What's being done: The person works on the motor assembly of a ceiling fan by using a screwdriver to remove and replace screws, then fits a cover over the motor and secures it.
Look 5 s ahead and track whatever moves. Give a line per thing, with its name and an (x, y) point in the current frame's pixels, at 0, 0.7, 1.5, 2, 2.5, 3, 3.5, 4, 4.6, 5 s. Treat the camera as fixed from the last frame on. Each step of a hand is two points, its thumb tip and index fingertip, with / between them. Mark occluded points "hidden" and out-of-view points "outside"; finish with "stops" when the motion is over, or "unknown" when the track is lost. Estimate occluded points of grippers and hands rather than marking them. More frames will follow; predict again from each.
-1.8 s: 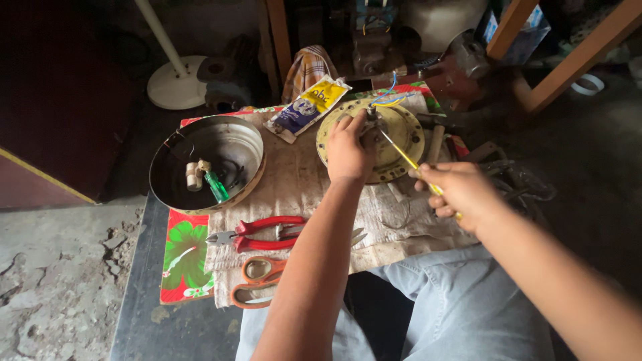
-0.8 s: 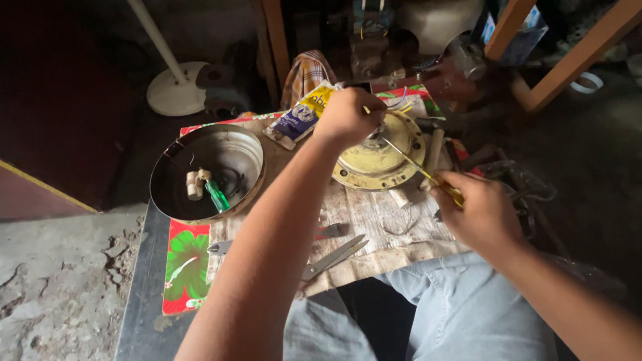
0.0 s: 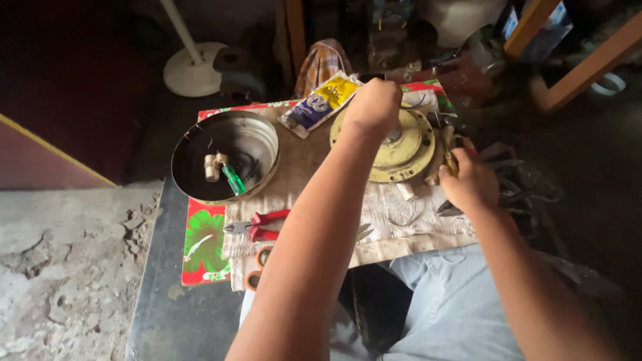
ceiling fan motor with wires: (389, 142) (388, 142) (375, 140) (375, 140) (391, 134) (392, 141) stops
green-handled screwdriver: (232, 178) (232, 178) (247, 167) (411, 195) (431, 167) (437, 167) (437, 168) (436, 168) (432, 164) (434, 161)
left hand: (389, 107)/(393, 106) (391, 111)/(393, 109) (237, 160)/(247, 158) (402, 173)/(426, 141) (392, 115)/(395, 106) stops
right hand: (442, 167)/(452, 152) (439, 168)/(450, 155) (432, 174)/(441, 150) (426, 142)/(401, 142) (423, 176)/(422, 155) (430, 172)/(431, 153) (430, 171)/(429, 152) (431, 170)/(429, 150) (427, 171)/(432, 167) (427, 162)/(430, 161)

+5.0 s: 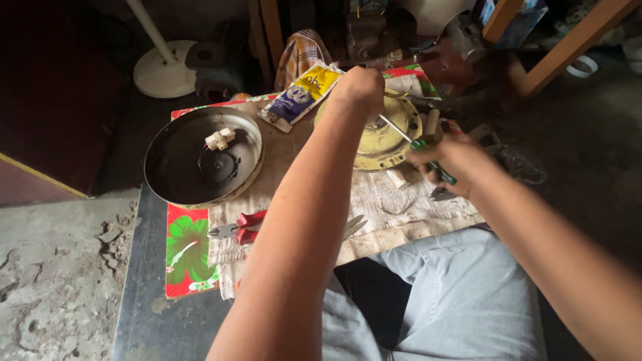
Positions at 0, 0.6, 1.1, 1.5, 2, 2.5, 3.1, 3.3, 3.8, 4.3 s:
green-handled screwdriver: (418, 146) (418, 141) (419, 146) (421, 157) (425, 158) (417, 148) (418, 142) (423, 144) (419, 145) (412, 139)
right hand: (411, 149)/(413, 148) (421, 156)/(431, 145) (410, 152)/(414, 150) (410, 150)/(414, 148) (405, 141)/(405, 140) (413, 155)/(417, 143) (413, 151)/(417, 142) (415, 153)/(415, 134) stops

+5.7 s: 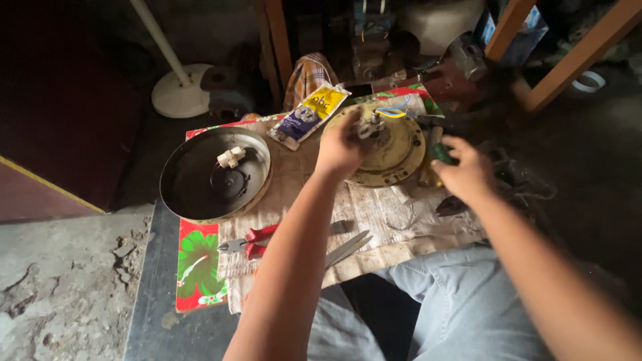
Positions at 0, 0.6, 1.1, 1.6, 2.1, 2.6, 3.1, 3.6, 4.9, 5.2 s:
ceiling fan motor with wires: (379, 144) (374, 145) (375, 148) (376, 150) (375, 147) (374, 145) (375, 147) (376, 151) (386, 159) (382, 156)
green-handled screwdriver: (439, 152) (441, 161) (439, 166) (437, 163) (437, 162) (436, 160) (439, 165) (444, 174) (454, 176) (454, 179)
left hand: (374, 148)/(365, 104) (369, 149)/(353, 117) (370, 151)/(355, 121) (371, 152)/(357, 127) (370, 151)/(355, 128) (371, 152)/(355, 130) (372, 154)/(356, 130) (375, 166)/(356, 127) (393, 161)/(367, 126) (388, 159)/(356, 131)
right hand: (437, 159)/(447, 140) (434, 161)/(440, 154) (433, 164)/(440, 154) (427, 164)/(440, 154) (427, 162)/(439, 152) (428, 161)/(439, 151) (428, 161)/(441, 152) (430, 166)/(444, 158) (436, 177)/(446, 167) (435, 176)/(446, 166)

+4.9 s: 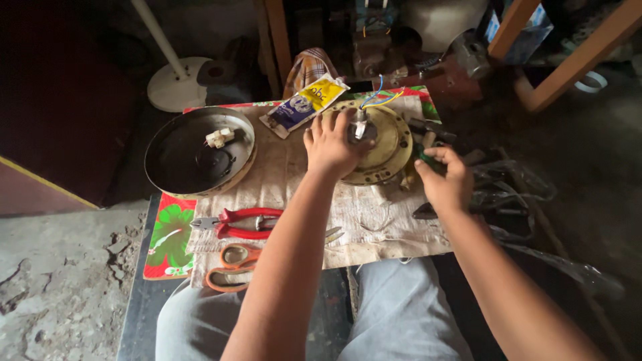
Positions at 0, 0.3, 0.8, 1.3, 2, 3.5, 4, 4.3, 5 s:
ceiling fan motor with wires: (367, 142) (364, 140) (365, 139) (363, 140) (338, 130) (370, 123) (345, 122) (341, 117) (329, 115)
green-handled screwdriver: (425, 156) (424, 160) (417, 156) (420, 157) (416, 156) hidden (373, 143) stops
wooden-handled hammer: (428, 140) (428, 140) (428, 140) (428, 140) (428, 140) (428, 140) (428, 140) (436, 163) (580, 164)
left hand: (374, 144)/(349, 108) (369, 142)/(339, 114) (375, 132)/(343, 101) (378, 111)/(348, 109) (313, 96)/(308, 112) (339, 85)/(325, 102) (388, 85)/(367, 50) (360, 86)/(344, 65) (349, 97)/(327, 58)
right hand: (418, 162)/(428, 153) (417, 162)/(428, 152) (420, 162)/(430, 151) (419, 162)/(429, 153) (417, 163)/(429, 153) (356, 171)/(373, 130) (367, 159)/(384, 126) (426, 158)/(443, 142) (383, 162)/(390, 133)

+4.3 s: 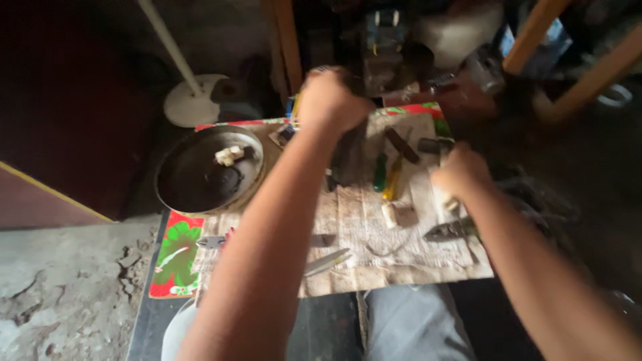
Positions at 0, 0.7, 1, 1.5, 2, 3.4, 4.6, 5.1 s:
ceiling fan motor with wires: (343, 135) (315, 139) (325, 147) (332, 181) (307, 163) (309, 178) stops
white capacitor with connector block: (229, 155) (229, 155) (229, 155) (229, 155) (229, 155) hidden (347, 103) (365, 135)
wooden-handled hammer: (444, 180) (601, 184) stops
left hand: (363, 104)/(347, 83) (351, 115)/(328, 76) (356, 122)/(335, 81) (379, 135)/(363, 101) (337, 136)/(304, 107) (223, 146)/(217, 110) (375, 123)/(362, 108) (179, 171)/(135, 160)
right hand: (434, 174)/(452, 157) (388, 179)/(395, 149) (388, 188)/(391, 163) (406, 185)/(405, 157) (397, 184)/(400, 152) (384, 195)/(389, 178) (392, 189)/(394, 165) (391, 193)/(390, 155)

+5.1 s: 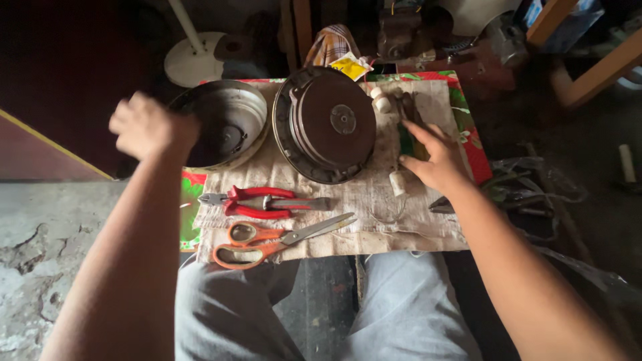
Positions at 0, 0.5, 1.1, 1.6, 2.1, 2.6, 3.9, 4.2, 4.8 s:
ceiling fan motor with wires: (324, 124) (324, 124) (324, 124) (324, 124) (337, 116) (325, 124) (305, 128) (291, 151) (287, 145)
round metal motor cover: (218, 124) (224, 87) outside (456, 73) (475, 72) (474, 63) (402, 70) (337, 113) (337, 110)
left hand: (189, 122)/(146, 106) (163, 94)/(160, 86) (310, 6)/(293, 10) (411, 90)/(393, 74) (352, 107)/(331, 65) (352, 104)/(328, 64) (333, 56)/(322, 39) (320, 44)/(318, 46) (334, 82)/(320, 45)
right hand: (403, 160)/(405, 120) (404, 159)/(407, 125) (424, 132)/(435, 102) (465, 117)/(464, 108) (466, 135)/(500, 114) (490, 112)/(531, 77) (422, 114)/(459, 85) (350, 171)/(362, 123) (370, 114)/(373, 92)

